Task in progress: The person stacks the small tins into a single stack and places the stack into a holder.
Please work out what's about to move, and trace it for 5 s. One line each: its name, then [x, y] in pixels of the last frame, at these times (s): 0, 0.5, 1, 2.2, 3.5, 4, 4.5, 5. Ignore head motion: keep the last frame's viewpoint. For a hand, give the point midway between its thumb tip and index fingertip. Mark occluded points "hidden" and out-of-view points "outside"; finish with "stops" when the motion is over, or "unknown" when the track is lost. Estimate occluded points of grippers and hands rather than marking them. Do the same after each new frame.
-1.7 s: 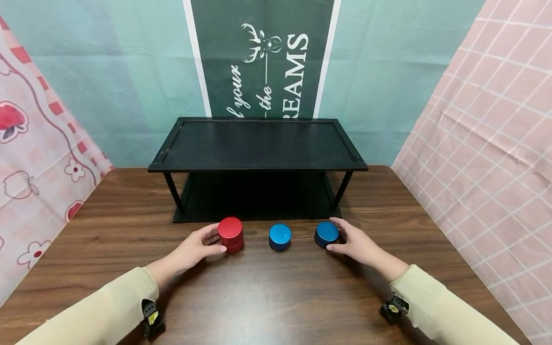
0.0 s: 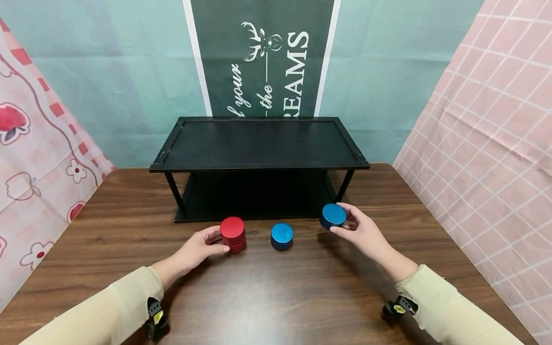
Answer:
round blue tin: [333, 217] [326, 214] [318, 214] [299, 212] [284, 212] [277, 212] [272, 213] [265, 214]
right hand: [340, 218] [333, 215] [325, 214] [306, 212] [290, 212] [284, 213] [278, 213] [271, 214]

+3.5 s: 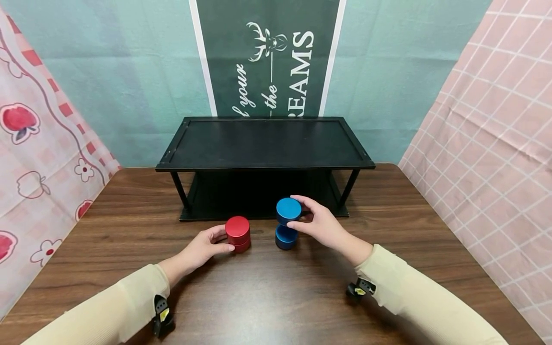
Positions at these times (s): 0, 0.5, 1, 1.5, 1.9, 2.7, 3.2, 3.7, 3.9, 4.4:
round blue tin: [289, 212] [282, 212] [277, 212] [269, 214] [265, 214] [250, 216] [241, 219] stops
right hand: [295, 211] [288, 212] [282, 213] [275, 214] [270, 215] [254, 216] [245, 218] [241, 219] [243, 219] [260, 218]

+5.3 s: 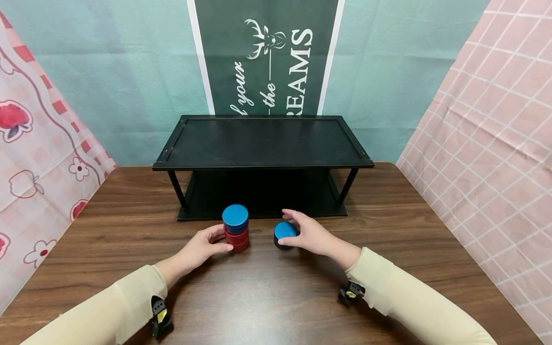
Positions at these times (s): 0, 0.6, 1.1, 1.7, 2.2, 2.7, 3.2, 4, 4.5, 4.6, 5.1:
round blue tin: [285, 235] [286, 235] [289, 226] [290, 217] [288, 210] [287, 204] [278, 202] [250, 204] [238, 206] stops
right hand: [286, 226] [290, 235] [293, 226] [294, 217] [293, 210] [291, 203] [283, 201] [253, 202] [241, 203] stops

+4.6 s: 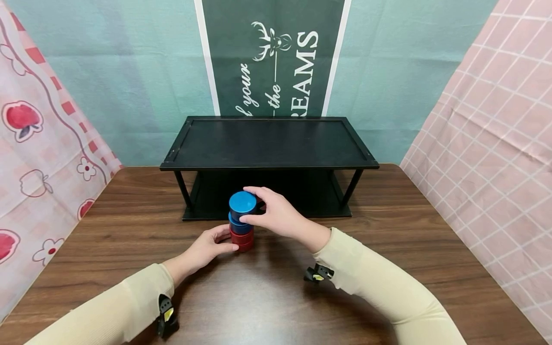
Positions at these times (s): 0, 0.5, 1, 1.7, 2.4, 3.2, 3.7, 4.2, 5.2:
stacked pair of red tins: [242, 241] [242, 241] [242, 241] [246, 241] [265, 244] [281, 235] [284, 222] [284, 204] [280, 168]
round blue tin: [240, 225] [240, 225] [240, 225] [246, 228] [270, 230] [288, 222] [292, 208] [292, 188] [288, 145]
round blue tin: [243, 206] [241, 207] [241, 207] [244, 209] [268, 211] [285, 201] [287, 184] [287, 160] [284, 116]
left hand: [242, 238] [242, 238] [241, 238] [247, 241] [267, 243] [280, 234] [284, 221] [286, 204] [282, 170]
right hand: [245, 205] [247, 204] [263, 231] [252, 240] [273, 244] [288, 235] [291, 222] [292, 205] [289, 169]

